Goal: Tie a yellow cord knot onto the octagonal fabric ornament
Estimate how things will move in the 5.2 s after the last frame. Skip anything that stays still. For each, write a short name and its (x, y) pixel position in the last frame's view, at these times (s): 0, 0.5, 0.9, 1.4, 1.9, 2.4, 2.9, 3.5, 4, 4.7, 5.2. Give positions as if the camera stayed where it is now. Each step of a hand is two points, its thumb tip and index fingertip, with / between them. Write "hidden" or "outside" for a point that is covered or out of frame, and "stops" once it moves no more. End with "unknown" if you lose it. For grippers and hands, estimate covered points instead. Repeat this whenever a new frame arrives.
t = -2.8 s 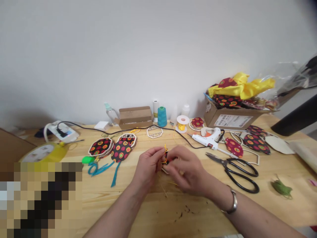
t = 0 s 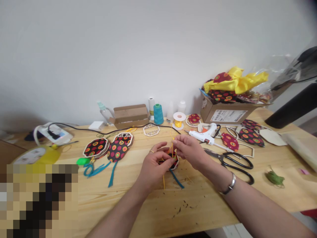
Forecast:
thin yellow cord: (172, 151) (170, 152) (169, 152) (169, 153) (167, 151) (165, 155) (165, 156) (169, 152) stops
left hand: (175, 159)/(175, 161) (169, 153)/(171, 150) (170, 153)/(172, 155) (170, 154)/(172, 155) (168, 152)/(170, 153) (166, 149)/(167, 150) (164, 148)/(165, 153) (169, 152)/(172, 153) stops
right hand: (172, 140)/(174, 147) (169, 146)/(173, 153) (169, 149)/(172, 154) (168, 149)/(172, 154) (169, 147)/(170, 153) (170, 152)/(173, 157) (164, 183)/(166, 184) (167, 148)/(170, 149) (170, 148)/(172, 151) stops

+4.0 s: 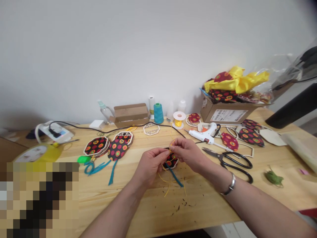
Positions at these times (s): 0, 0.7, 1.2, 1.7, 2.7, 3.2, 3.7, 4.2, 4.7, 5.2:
left hand: (171, 151)/(172, 153) (170, 151)/(172, 153) (169, 150)/(171, 153) (169, 150)/(170, 153) (172, 156)/(172, 161) (172, 155)/(175, 153) (157, 148)/(160, 148) (168, 149)/(170, 148) (171, 154)/(173, 157) (172, 154)/(172, 157)
right hand: (170, 147)/(172, 150) (169, 148)/(172, 151) (169, 149)/(172, 152) (171, 147)/(174, 152) (170, 144)/(176, 150) (171, 149)/(173, 155) (176, 145)/(182, 151) (169, 150)/(174, 156) stops

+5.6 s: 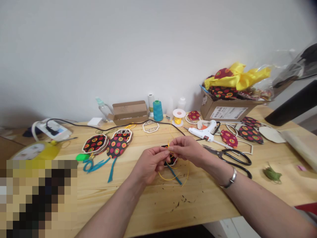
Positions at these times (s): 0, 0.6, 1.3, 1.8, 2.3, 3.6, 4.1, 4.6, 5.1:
left hand: (171, 151)/(171, 154) (165, 145)/(166, 147) (164, 146)/(166, 148) (170, 149)/(173, 153) (170, 149)/(170, 155) (171, 154)/(171, 158) (170, 151)/(173, 152) stops
right hand: (168, 148)/(171, 152) (169, 152)/(171, 158) (171, 144)/(169, 150) (167, 146)/(171, 150) (167, 146)/(170, 151) (172, 140)/(177, 147) (169, 148)/(172, 153) stops

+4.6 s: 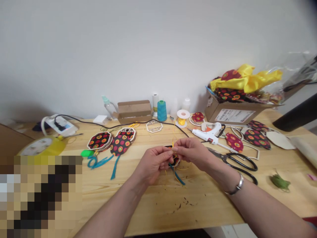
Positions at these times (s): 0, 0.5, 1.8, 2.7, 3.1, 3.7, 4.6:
left hand: (174, 151)/(176, 154) (174, 151)/(175, 154) (168, 146)/(169, 147) (175, 150)/(178, 152) (175, 151)/(177, 154) (174, 150)/(174, 155) (175, 152)/(175, 156)
right hand: (172, 149)/(175, 152) (172, 147)/(175, 152) (174, 146)/(173, 150) (174, 145)/(178, 151) (174, 146)/(178, 151) (172, 149)/(177, 152) (176, 143)/(180, 149)

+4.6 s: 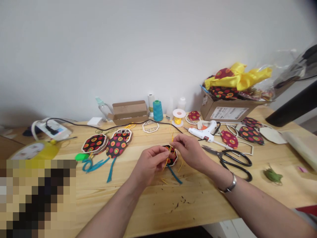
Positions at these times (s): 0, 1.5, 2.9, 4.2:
thin yellow cord: (170, 150) (169, 151) (170, 153) (162, 151)
left hand: (170, 152)/(171, 156) (173, 152)/(171, 151) (171, 154)/(171, 158) (163, 145)/(164, 149)
right hand: (172, 142)/(176, 149) (168, 146)/(174, 152) (169, 150)/(173, 153) (166, 162)/(165, 165)

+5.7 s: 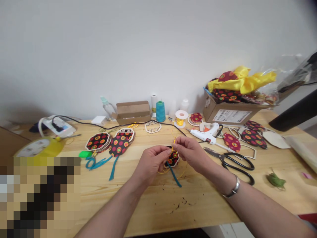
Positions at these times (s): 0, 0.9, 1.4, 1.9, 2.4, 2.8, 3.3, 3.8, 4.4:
thin yellow cord: (173, 149) (172, 149) (175, 148) (177, 147) (172, 150) (173, 150) (168, 151) (164, 151) (169, 149)
left hand: (173, 149)/(173, 154) (171, 150)/(172, 154) (174, 155)/(175, 159) (175, 155)/(175, 161) (174, 152)/(176, 152) (173, 152)/(174, 155) (168, 148)/(169, 151) (166, 145)/(168, 151) (168, 148)/(170, 149)
right hand: (172, 145)/(176, 150) (171, 148)/(177, 153) (175, 142)/(180, 148) (174, 142)/(180, 148) (171, 148)/(176, 154) (170, 149)/(176, 154) (174, 143)/(179, 153) (169, 167)/(167, 169) (170, 143)/(172, 148)

